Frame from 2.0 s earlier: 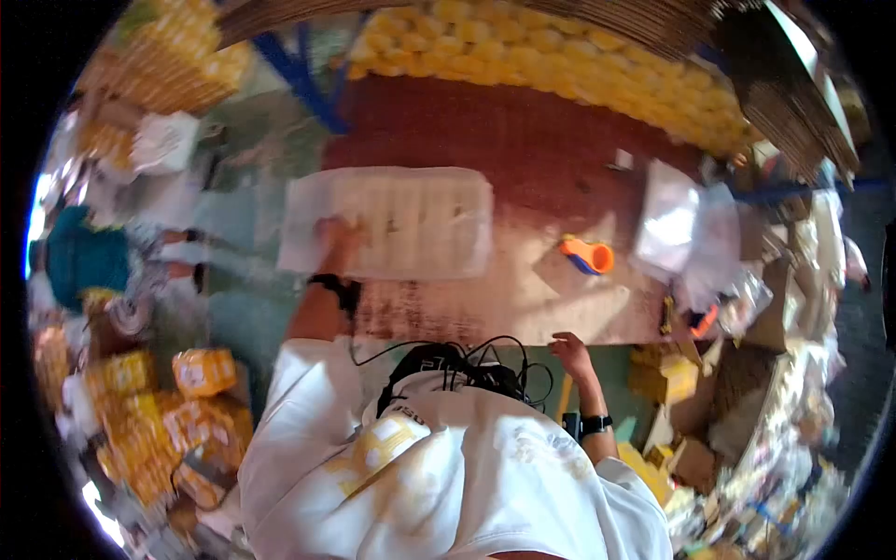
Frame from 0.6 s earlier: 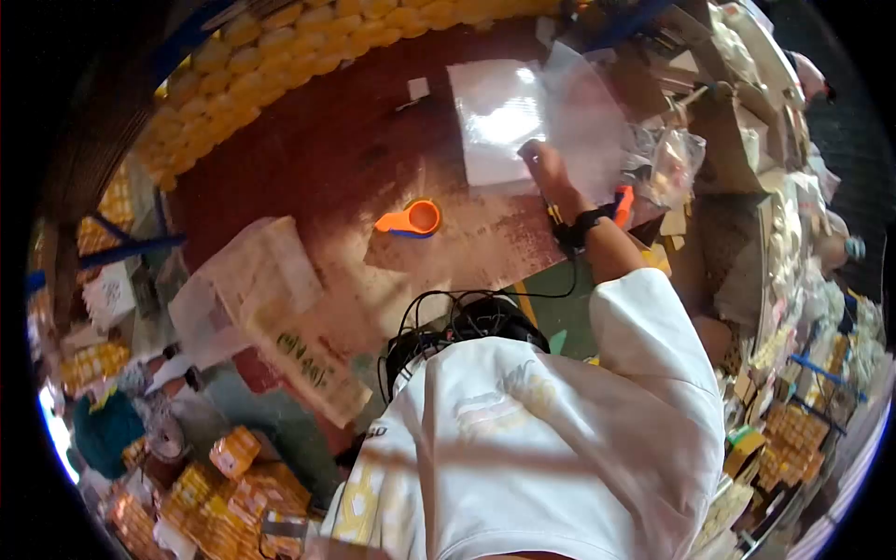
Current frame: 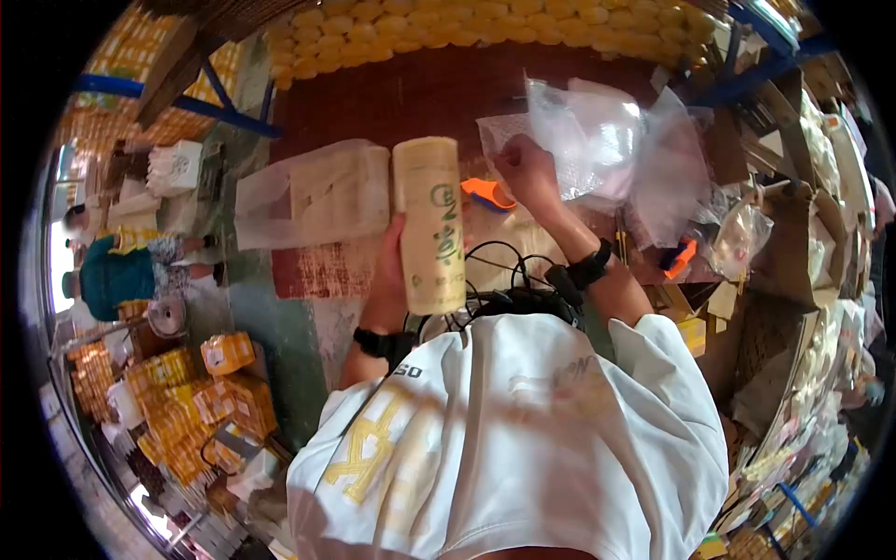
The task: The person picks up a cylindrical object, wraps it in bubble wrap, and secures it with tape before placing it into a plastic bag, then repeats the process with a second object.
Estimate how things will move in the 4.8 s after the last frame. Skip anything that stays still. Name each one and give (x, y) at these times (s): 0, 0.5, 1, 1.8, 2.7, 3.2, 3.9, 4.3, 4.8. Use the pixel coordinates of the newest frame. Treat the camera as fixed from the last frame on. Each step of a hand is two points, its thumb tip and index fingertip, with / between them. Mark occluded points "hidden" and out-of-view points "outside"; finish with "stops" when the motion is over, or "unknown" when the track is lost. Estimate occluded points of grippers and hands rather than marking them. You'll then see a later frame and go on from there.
beige cylindrical roll with green print: (430, 224) (425, 247) (399, 263) (408, 255) (401, 277) (415, 258) (419, 243) (424, 230) (447, 239)
clear bubble wrap pouch: (515, 151) (476, 225) (405, 169) (396, 149) (394, 237) (413, 246) (419, 236) (425, 234) (448, 243)
clear bubble wrap pouch: (560, 123) (532, 119) stops
left hand: (395, 208)/(452, 206) (412, 245)/(432, 227) (416, 264)/(379, 225) (406, 257)/(389, 211) (377, 252)/(395, 236) (417, 267)/(413, 245) (408, 260)/(410, 239) (444, 259)/(430, 242) (429, 251)/(430, 249)
right hand: (498, 158)/(505, 154) (469, 187)/(459, 188) (414, 224)/(421, 211) (432, 191)/(420, 190) (396, 259)/(400, 268) (429, 252)/(440, 239) (429, 229)/(439, 222) (452, 233)/(445, 229) (476, 247)/(472, 240)

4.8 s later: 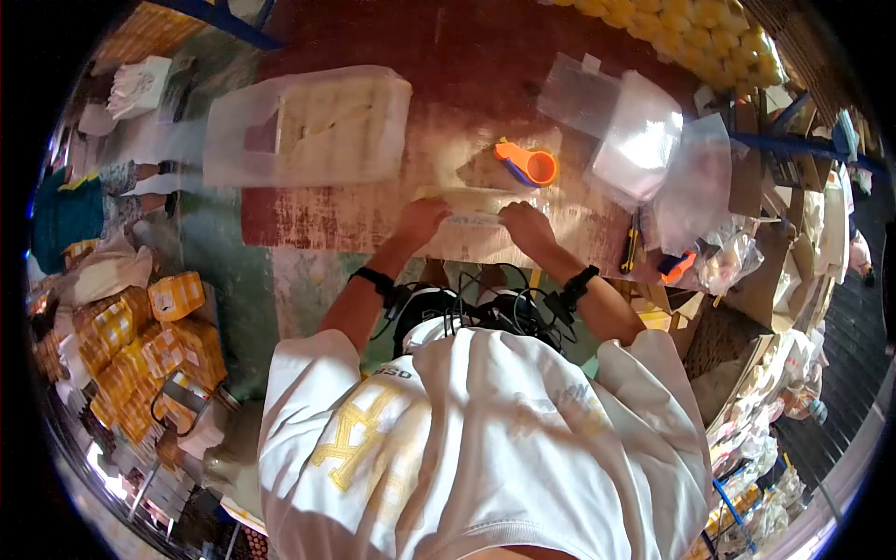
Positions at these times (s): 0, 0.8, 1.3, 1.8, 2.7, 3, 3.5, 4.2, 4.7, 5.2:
beige cylindrical roll with green print: (472, 206) (456, 204) (457, 177) (456, 172) (439, 180) (436, 182) (435, 174) (444, 178) (447, 174) (454, 173)
clear bubble wrap pouch: (472, 210) (456, 204) (457, 174) (455, 169) (439, 178) (436, 182) (435, 174) (444, 178) (447, 174) (454, 173)
orange and blue tape dispenser: (528, 164) (528, 164) (528, 164) (528, 162) (483, 186) (490, 194) (481, 188) stops
left hand: (446, 214)/(446, 212) (450, 217)/(437, 196) (471, 195)/(433, 173) (468, 203)/(449, 167) (471, 211)/(436, 178) (461, 208)/(435, 167) (459, 198)/(438, 158) (457, 207)/(447, 163) (462, 200)/(448, 164) (463, 192)/(447, 152)
right hand: (506, 222)/(501, 213) (464, 225)/(472, 203) (466, 215)/(478, 197) (507, 165)/(533, 165) (465, 180)/(498, 196) (477, 189)/(504, 204) (466, 178)/(492, 200) (474, 182)/(492, 209) stops

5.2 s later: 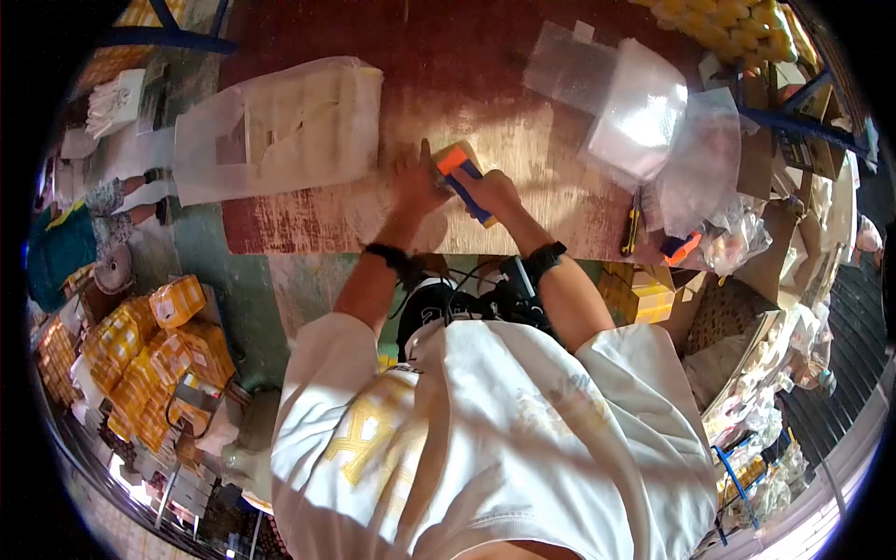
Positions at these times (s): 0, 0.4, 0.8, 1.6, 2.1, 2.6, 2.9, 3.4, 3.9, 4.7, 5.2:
beige cylindrical roll with green print: (431, 168) (425, 164) (429, 166) (430, 154) (444, 161) (456, 136) (463, 135) (465, 144) (468, 150) (456, 133) (457, 134)
clear bubble wrap pouch: (431, 168) (425, 164) (429, 166) (430, 154) (444, 161) (456, 136) (463, 135) (465, 144) (468, 150) (456, 133) (457, 134)
orange and blue tape dispenser: (466, 185) (466, 185) (470, 190) (481, 196) (480, 191) (513, 181) (511, 196) (437, 179) (452, 196) (456, 188) (459, 189)
left hand: (446, 183)/(424, 143) (443, 184)/(422, 145) (443, 188)/(427, 150) (447, 167)/(434, 124) (454, 176)/(439, 139) (467, 153)/(459, 121) (440, 160)/(431, 132) (431, 192)/(424, 182) (442, 198)/(421, 160) (435, 182)/(409, 139) (432, 198)/(427, 151)
right hand: (453, 172)/(472, 200) (453, 170)/(470, 200) (457, 177)/(476, 206) (467, 181)/(483, 211) (475, 183)/(484, 196) (509, 169)/(507, 194) (508, 195)/(506, 205) (425, 164)/(442, 193) (441, 182)/(457, 211) (442, 178)/(470, 201) (444, 180)/(470, 202)

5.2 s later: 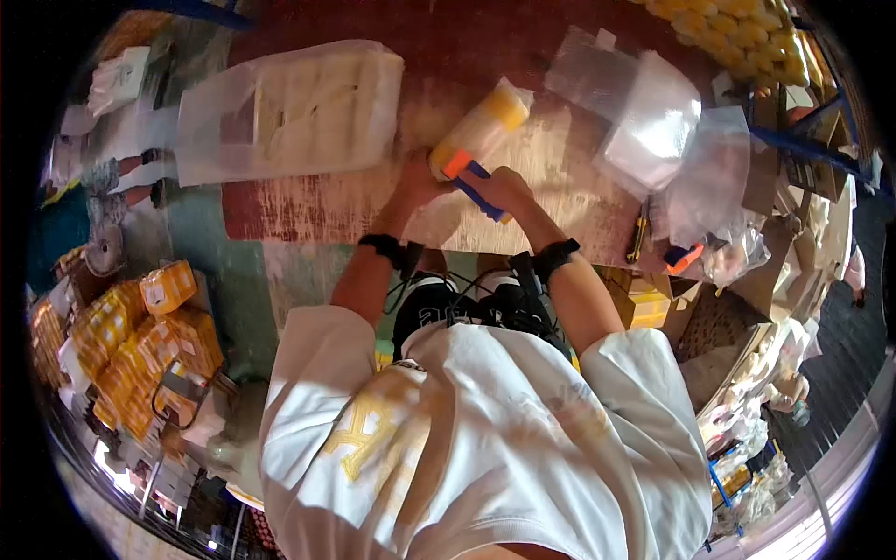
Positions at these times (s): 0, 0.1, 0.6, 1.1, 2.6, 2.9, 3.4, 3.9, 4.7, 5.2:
beige cylindrical roll with green print: (480, 130) (483, 129) (479, 127) (472, 124) (455, 120) (455, 120) (476, 130) (474, 157) (457, 193) (473, 182)
clear bubble wrap pouch: (480, 130) (480, 134) (476, 131) (469, 128) (452, 128) (452, 127) (472, 141) (474, 157) (457, 188) (474, 172)
orange and blue tape dispenser: (477, 186) (477, 187) (470, 186) (472, 182) (465, 182) (476, 188) (488, 180) (586, 160) (584, 169) (584, 169)
left hand: (449, 193)/(445, 145) (459, 187)/(432, 146) (452, 185)/(425, 146) (449, 183)/(422, 140) (449, 195)/(423, 140) (451, 195)/(416, 132) (476, 180)/(434, 158) (437, 137)/(474, 133) (460, 165)/(446, 117) (458, 174)/(490, 127)
right hand: (462, 176)/(486, 199) (462, 175)/(488, 197) (456, 177)/(484, 201) (459, 174)/(488, 196) (449, 178)/(484, 191) (461, 185)/(495, 197) (475, 179)/(491, 191) (559, 161)/(576, 158) (471, 201)/(464, 180) (484, 199)/(477, 183)

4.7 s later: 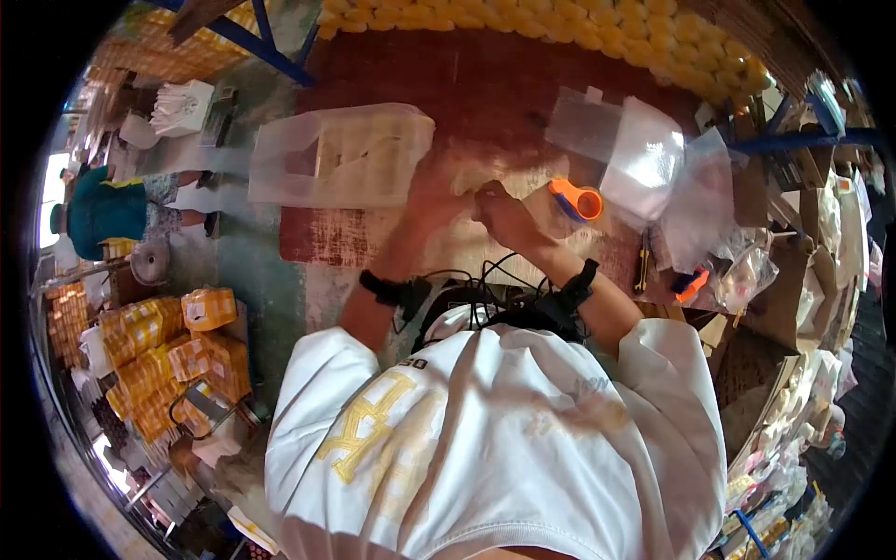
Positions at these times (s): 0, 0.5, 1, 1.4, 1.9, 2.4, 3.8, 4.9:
beige cylindrical roll with green print: (465, 203) (474, 192) (475, 187) (468, 188) (476, 198) (482, 194) (473, 184) (486, 179)
clear bubble wrap pouch: (465, 199) (474, 184) (476, 180) (470, 179) (477, 187) (483, 188) (474, 180) (486, 179)
left hand: (469, 186)/(457, 150) (467, 192)/(489, 157) (464, 187)/(484, 156) (449, 169)/(441, 168) (469, 167)/(463, 164) (476, 187)/(465, 189) (485, 179)/(477, 161) (497, 179)/(476, 169)
right hand: (480, 217)/(474, 201) (487, 211)/(481, 199) (498, 208)/(492, 197) (500, 199)/(496, 182) (494, 193)/(496, 173) (500, 185)/(494, 169) (485, 191)/(492, 185) (508, 188)/(507, 189)

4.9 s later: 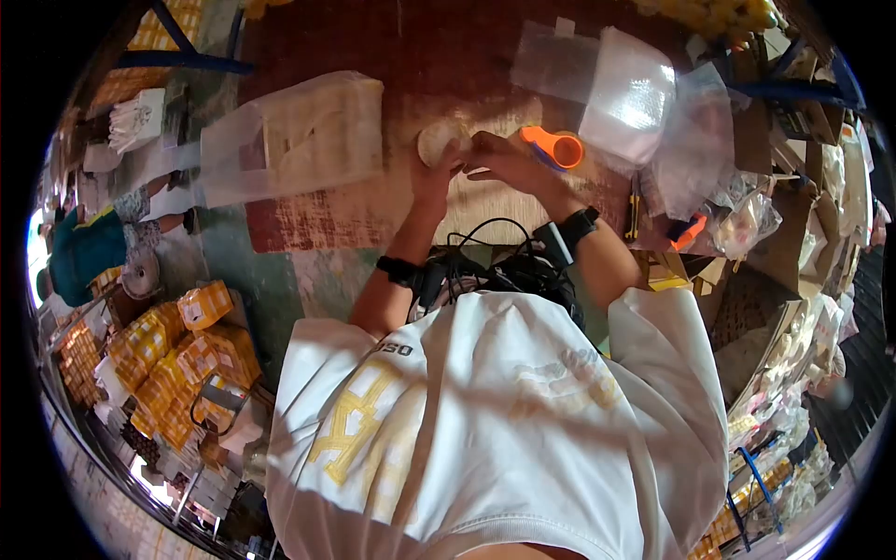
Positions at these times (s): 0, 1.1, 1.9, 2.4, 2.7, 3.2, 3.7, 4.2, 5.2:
beige cylindrical roll with green print: (441, 144) (438, 131) (435, 134) (445, 127) (447, 127) (437, 134) (410, 126) (391, 121) (455, 182)
clear bubble wrap pouch: (441, 144) (438, 131) (435, 134) (445, 127) (447, 127) (437, 134) (410, 126) (391, 121) (455, 182)
orange and blue tape dispenser: (553, 147) (502, 142) (460, 140) (472, 135) (463, 142) (481, 150) (447, 137) (436, 139) (491, 186)
left hand: (452, 143)/(429, 133) (454, 135)/(433, 122) (447, 155)/(427, 124) (437, 133)/(435, 126) (432, 132)/(429, 110) (428, 136)/(425, 112) (412, 93)/(411, 94) (400, 109)/(379, 94) (441, 164)/(431, 143)
right hand: (465, 154)/(465, 153) (489, 136)/(499, 144) (438, 153)/(454, 120) (450, 146)/(473, 126) (438, 147)/(467, 131) (465, 150)/(508, 164) (436, 135)/(461, 151) (421, 140)/(451, 151) (468, 186)/(502, 188)

